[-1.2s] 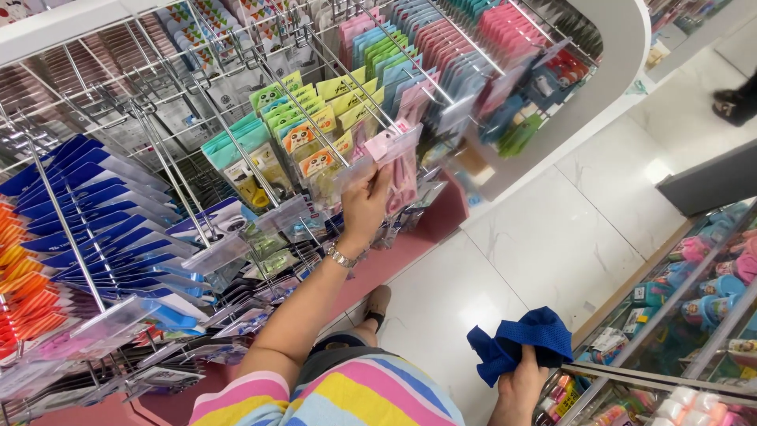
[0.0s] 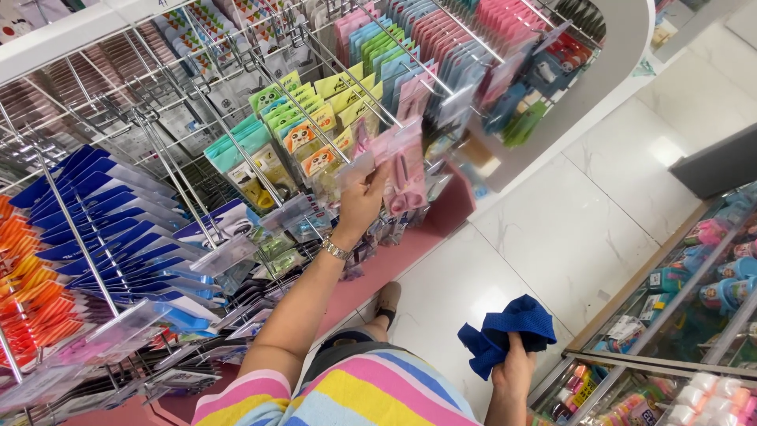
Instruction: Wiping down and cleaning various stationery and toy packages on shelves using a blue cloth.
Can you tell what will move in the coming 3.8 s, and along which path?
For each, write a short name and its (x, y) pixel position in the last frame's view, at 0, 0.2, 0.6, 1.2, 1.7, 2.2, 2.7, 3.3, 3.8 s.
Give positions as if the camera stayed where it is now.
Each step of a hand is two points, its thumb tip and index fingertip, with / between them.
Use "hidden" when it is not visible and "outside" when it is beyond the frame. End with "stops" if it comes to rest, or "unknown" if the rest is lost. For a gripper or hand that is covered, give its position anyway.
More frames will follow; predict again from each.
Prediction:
blue cloth: (509, 333) (506, 331) (501, 329) (499, 333) (496, 339) (494, 345) (495, 349) (512, 351) (545, 311)
pink scissors package: (403, 172) (399, 169) (401, 168) (396, 175) (387, 164) (385, 155) (366, 130) stops
left hand: (389, 167)/(390, 161) (383, 157)/(381, 158) (387, 157)/(384, 158) (385, 155)/(384, 146) (379, 142)/(381, 151) (374, 135)/(370, 136) (406, 194)/(377, 169) (451, 120)/(436, 105) (469, 90)/(459, 79)
right hand: (513, 326)/(520, 320) (510, 326)/(517, 320) (505, 324)/(510, 317) (503, 330)/(510, 322) (502, 335)/(507, 328) (499, 340)/(501, 334) (500, 344)/(503, 337) (518, 346)/(523, 338) (553, 308)/(555, 303)

